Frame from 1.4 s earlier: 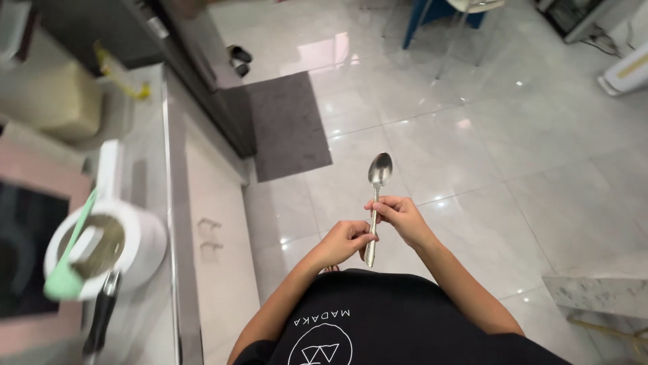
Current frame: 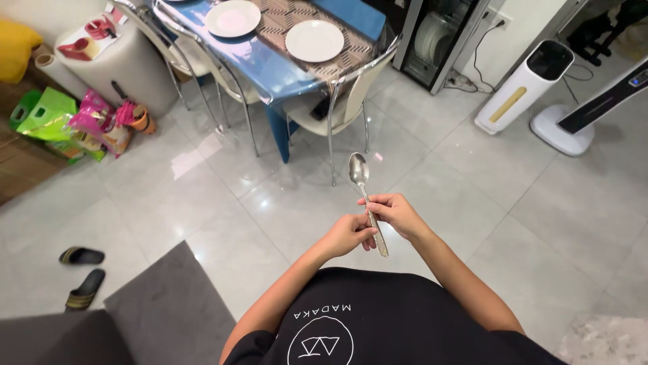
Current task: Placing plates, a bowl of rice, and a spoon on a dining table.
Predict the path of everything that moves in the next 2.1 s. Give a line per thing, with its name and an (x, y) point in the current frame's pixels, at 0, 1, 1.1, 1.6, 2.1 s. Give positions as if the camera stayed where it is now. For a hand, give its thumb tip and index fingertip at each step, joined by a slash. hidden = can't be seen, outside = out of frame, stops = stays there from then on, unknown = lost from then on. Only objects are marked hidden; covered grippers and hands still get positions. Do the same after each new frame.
metal spoon: (368, 203) (334, 61) (329, 59) (322, 76) (318, 82)
left hand: (376, 229)/(372, 237) (339, 72)/(340, 78) (335, 69)/(335, 75) (318, 79)/(314, 82) (319, 80)/(316, 85)
right hand: (370, 204)/(360, 203) (332, 58)/(329, 63) (328, 58)/(327, 63) (322, 75)/(320, 79) (319, 81)/(317, 85)

